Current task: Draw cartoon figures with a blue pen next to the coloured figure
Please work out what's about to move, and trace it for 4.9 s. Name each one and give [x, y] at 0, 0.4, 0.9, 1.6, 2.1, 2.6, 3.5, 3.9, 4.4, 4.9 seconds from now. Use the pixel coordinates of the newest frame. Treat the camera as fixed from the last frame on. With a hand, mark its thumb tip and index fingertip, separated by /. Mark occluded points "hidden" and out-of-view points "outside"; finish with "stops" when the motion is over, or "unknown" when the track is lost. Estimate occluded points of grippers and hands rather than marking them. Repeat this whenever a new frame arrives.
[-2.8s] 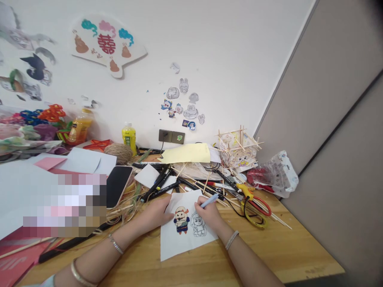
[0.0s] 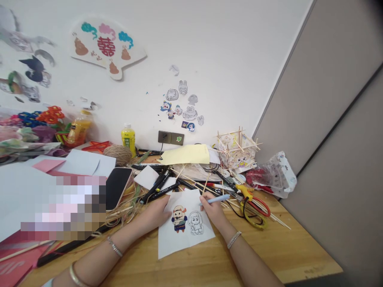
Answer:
white paper with cartoon figures: [185, 222] [180, 218] [180, 218] [179, 218] stops
light blue pen: [217, 199] [211, 203] [209, 204] [209, 202] [211, 203] [209, 204] [208, 204] [209, 204] [208, 207] [207, 208]
right hand: [200, 199]/[202, 205] [195, 206]/[203, 211] [196, 205]/[203, 210] [197, 206]/[204, 210] [197, 207]/[203, 212] [196, 208]/[202, 212] [196, 210]/[203, 213] [196, 211]/[202, 215] [193, 215]/[200, 219] [193, 214]/[201, 217]

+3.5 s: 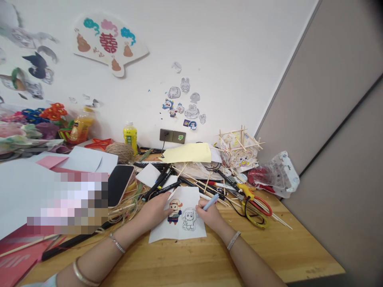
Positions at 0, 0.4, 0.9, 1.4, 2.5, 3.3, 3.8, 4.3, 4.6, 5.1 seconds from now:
white paper with cartoon figures: [180, 214] [180, 213] [179, 214] [179, 214] [180, 215] [181, 209] [181, 205] [184, 203] stops
light blue pen: [210, 203] [211, 203] [210, 205] [209, 206] [219, 198] [216, 200] [216, 202] [218, 202] stops
right hand: [198, 208]/[204, 212] [197, 209]/[204, 213] [195, 213]/[202, 217] [195, 212]/[203, 216] [203, 196]/[208, 204] [205, 190]/[203, 187] [205, 192]/[203, 189] [207, 191]/[205, 188] stops

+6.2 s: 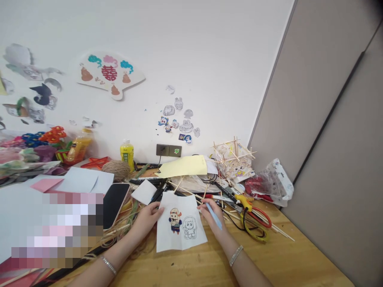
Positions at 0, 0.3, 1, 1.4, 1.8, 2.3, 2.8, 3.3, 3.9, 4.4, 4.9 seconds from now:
white paper with cartoon figures: [180, 222] [180, 221] [180, 226] [180, 228] stops
light blue pen: [214, 215] [215, 214] [213, 214] [213, 212] [213, 212] [211, 215] [208, 217] stops
left hand: [167, 208]/[166, 209] [166, 208]/[165, 210] [168, 216]/[167, 210] [165, 219]/[167, 210] [164, 220]/[167, 210] [174, 226]/[162, 192] [171, 236]/[172, 214] stops
right hand: [201, 207]/[201, 202] [204, 202]/[202, 200] [195, 212]/[196, 217] [194, 212]/[200, 218] [196, 211]/[198, 218] [195, 218]/[202, 224] [196, 224]/[202, 227] stops

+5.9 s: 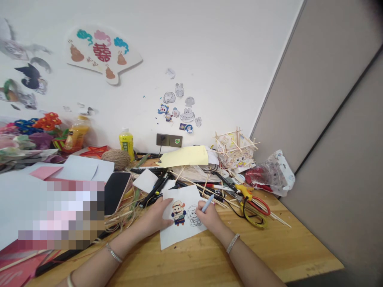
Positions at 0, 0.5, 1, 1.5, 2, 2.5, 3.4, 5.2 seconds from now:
white paper with cartoon figures: [183, 216] [183, 216] [180, 213] [182, 209] [187, 201] [186, 196] stops
light blue pen: [207, 203] [208, 203] [226, 195] [212, 203] [213, 207] [215, 206] [216, 205] [217, 200]
right hand: [198, 211]/[202, 214] [199, 210]/[203, 213] [211, 189]/[214, 198] [202, 193]/[202, 195] [202, 194]/[205, 193] [205, 192]/[207, 191] [207, 192]/[209, 190] [208, 190]/[205, 189]

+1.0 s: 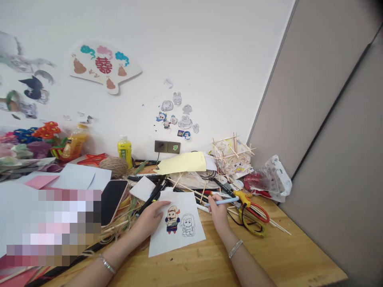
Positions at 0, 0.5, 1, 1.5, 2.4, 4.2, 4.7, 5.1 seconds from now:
white paper with cartoon figures: [177, 222] [179, 218] [185, 209] [183, 203] [184, 204] [182, 204] [182, 211] [179, 223]
light blue pen: [224, 202] [210, 211] [211, 215] [213, 214] [214, 212] stops
left hand: [162, 213]/[170, 204] [165, 207]/[170, 198] [171, 208]/[171, 194] [169, 208]/[170, 201] [170, 208]/[167, 209] unknown
right hand: [209, 196]/[212, 206] [200, 201]/[200, 203] [200, 201]/[203, 201] [203, 200]/[205, 198] [205, 199]/[207, 197] [206, 197]/[203, 196] [202, 200]/[201, 202] [199, 204]/[197, 206]

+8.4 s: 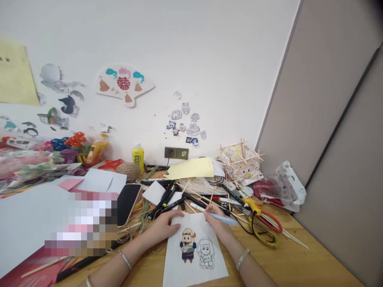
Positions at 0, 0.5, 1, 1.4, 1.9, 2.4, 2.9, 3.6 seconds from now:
left hand: [176, 228]/[183, 218] [178, 232]/[184, 228] [178, 234]/[186, 224] [183, 243]/[187, 227] stops
right hand: [204, 212]/[205, 213] [203, 215]/[207, 221] [203, 216]/[207, 223] [204, 220]/[208, 226] [204, 219]/[208, 226] [204, 220]/[208, 227] [202, 217]/[203, 221] [205, 221]/[209, 225]

